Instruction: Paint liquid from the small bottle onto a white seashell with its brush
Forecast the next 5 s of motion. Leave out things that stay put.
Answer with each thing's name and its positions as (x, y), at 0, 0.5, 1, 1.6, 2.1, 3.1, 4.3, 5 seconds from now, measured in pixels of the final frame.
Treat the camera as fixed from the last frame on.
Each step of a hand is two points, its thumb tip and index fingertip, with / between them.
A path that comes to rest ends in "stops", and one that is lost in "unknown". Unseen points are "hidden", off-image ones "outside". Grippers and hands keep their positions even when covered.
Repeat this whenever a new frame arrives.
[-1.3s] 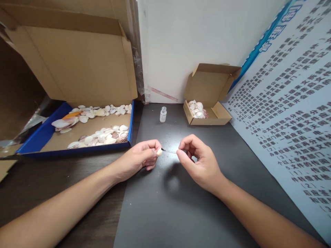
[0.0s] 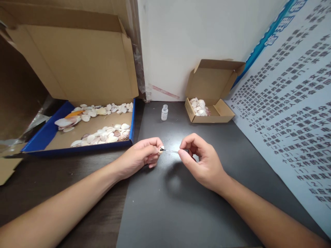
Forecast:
right hand: (178, 153)/(183, 153) (180, 152)/(184, 154) (178, 154)/(182, 154) (179, 154)/(183, 154) (183, 146)/(187, 149) (180, 152)/(183, 154) stops

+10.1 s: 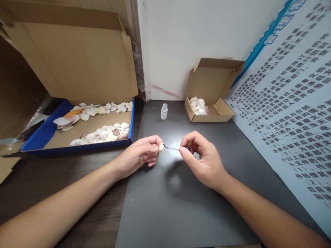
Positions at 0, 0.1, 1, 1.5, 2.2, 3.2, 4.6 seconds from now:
black-capped applicator brush: (184, 149) (184, 149) (184, 149) (185, 148) (185, 148) (184, 149) (182, 139)
left hand: (161, 149)/(159, 151) (162, 148)/(159, 151) (162, 146)/(160, 151) (164, 147)/(160, 150) (165, 147)/(159, 150) (166, 144)/(162, 151) (163, 145)/(158, 148)
right hand: (180, 150)/(184, 150) (180, 150)/(184, 151) (180, 149)/(183, 150) (182, 148)/(185, 147) (181, 148)/(184, 148) (178, 150)/(183, 150) (182, 139)/(178, 137)

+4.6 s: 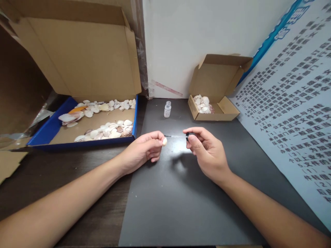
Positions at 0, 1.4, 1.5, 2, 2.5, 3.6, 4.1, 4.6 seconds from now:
small white seashell: (164, 141) (164, 146) (164, 147) (164, 147) (159, 138) (160, 142) (156, 136) (157, 137)
black-capped applicator brush: (186, 137) (186, 142) (184, 144) (184, 144) (182, 143) (179, 149) stops
left hand: (167, 142)/(162, 145) (166, 146)/(163, 151) (167, 147)/(162, 151) (166, 147)/(162, 151) (160, 139)/(157, 141) (160, 144)/(157, 145) (156, 136)/(155, 138) (158, 139)/(156, 140)
right hand: (187, 136)/(183, 135) (184, 145)/(184, 141) (182, 147)/(183, 142) (181, 148)/(181, 143) (180, 148)/(181, 143) (177, 152)/(179, 147) (177, 151)/(181, 147) (174, 150)/(178, 146)

